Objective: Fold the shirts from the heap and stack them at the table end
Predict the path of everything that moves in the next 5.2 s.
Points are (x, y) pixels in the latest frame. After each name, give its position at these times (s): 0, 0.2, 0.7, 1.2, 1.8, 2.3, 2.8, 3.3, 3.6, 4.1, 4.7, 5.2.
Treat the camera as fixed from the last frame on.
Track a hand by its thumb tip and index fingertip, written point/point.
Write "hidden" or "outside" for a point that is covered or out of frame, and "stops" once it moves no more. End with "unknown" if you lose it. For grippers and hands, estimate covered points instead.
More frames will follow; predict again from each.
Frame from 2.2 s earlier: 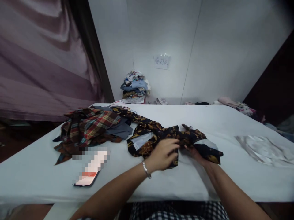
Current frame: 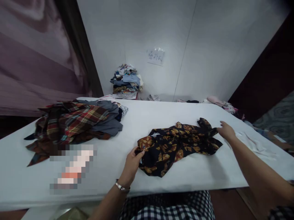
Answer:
black and gold floral shirt: (177, 144) (176, 146) (183, 139) (197, 140) (198, 136) (184, 129) (176, 126) (174, 140) (174, 138) (171, 134) (163, 134) (167, 129)
left hand: (146, 151)/(144, 146) (147, 153)/(147, 152) (149, 147)/(150, 147) (168, 132)/(164, 126) (161, 117)/(160, 117) unknown
right hand: (216, 124)/(217, 123) (186, 123)/(183, 121) (186, 108)/(183, 108) (221, 91)/(217, 91) (265, 92)/(260, 91) unknown

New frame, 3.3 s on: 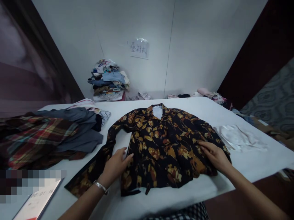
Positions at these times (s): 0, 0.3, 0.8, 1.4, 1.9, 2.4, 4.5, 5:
black and gold floral shirt: (165, 147) (165, 143) (161, 139) (154, 138) (157, 132) (154, 129) (147, 145) (154, 150)
left hand: (131, 152)/(127, 148) (130, 141)/(132, 139) (127, 140)/(125, 136) (155, 169)/(158, 165) (129, 138)/(134, 139) (141, 148)/(142, 146) unknown
right hand: (202, 147)/(197, 144) (198, 147)/(195, 146) (196, 126)/(193, 126) (164, 111)/(167, 108) (182, 104)/(183, 105) (208, 143)/(207, 135) (201, 150)/(199, 152) (214, 140)/(215, 143)

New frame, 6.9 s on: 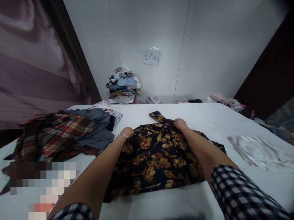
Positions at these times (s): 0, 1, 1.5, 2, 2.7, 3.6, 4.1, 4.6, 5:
black and gold floral shirt: (156, 158) (171, 144) (160, 150) (162, 137) (164, 142) (165, 163) (157, 169) (157, 149) (158, 148)
left hand: (135, 131)/(133, 133) (118, 97)/(119, 103) (110, 130)/(106, 132) (134, 106)/(132, 103) (135, 160)/(139, 156) (107, 212)/(121, 199) outside/(105, 206) (115, 164)/(110, 156) (115, 175)/(112, 159)
right hand: (172, 121)/(173, 122) (187, 124)/(184, 124) (162, 129)/(163, 127) (189, 104)/(189, 102) (211, 147)/(203, 139) (263, 196)/(258, 193) (292, 185)/(293, 182) (214, 136)/(209, 131) (223, 159)/(222, 154)

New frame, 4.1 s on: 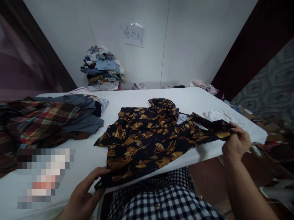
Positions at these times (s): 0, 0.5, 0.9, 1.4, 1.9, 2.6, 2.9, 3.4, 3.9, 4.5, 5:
black and gold floral shirt: (147, 137) (146, 125) (147, 126) (156, 128) (161, 129) (158, 129) (156, 131) (153, 129) (154, 128) (154, 127) (158, 127)
left hand: (102, 181)/(106, 170) (108, 143)/(102, 138) (110, 151)/(105, 139) (105, 161)/(99, 154) (116, 149)/(116, 148) (119, 119)/(115, 118) (126, 112)/(119, 109) (124, 102)/(121, 102) (159, 102)/(158, 100) (142, 102)/(140, 102) (123, 112)/(121, 111)
right hand: (231, 131)/(231, 129) (190, 110)/(188, 107) (197, 128)/(196, 125) (209, 133)/(208, 131) (208, 129)/(207, 126) (170, 144)/(166, 138) stops

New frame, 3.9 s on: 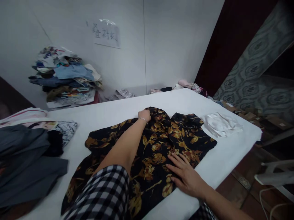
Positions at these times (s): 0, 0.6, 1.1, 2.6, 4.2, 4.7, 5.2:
black and gold floral shirt: (149, 153) (150, 152) (154, 150) (149, 155) (158, 184) (147, 162) (149, 164)
left hand: (150, 114)/(148, 111) (128, 119)/(125, 118) (101, 139)/(98, 138) (102, 203)/(104, 193) (136, 201)/(136, 173) (88, 204)/(117, 183) outside
right hand: (174, 178)/(166, 165) (172, 177)/(165, 165) (173, 176)/(166, 164) (165, 195)/(159, 174) (202, 157)/(186, 136) (200, 155)/(190, 144) (202, 145)/(194, 142)

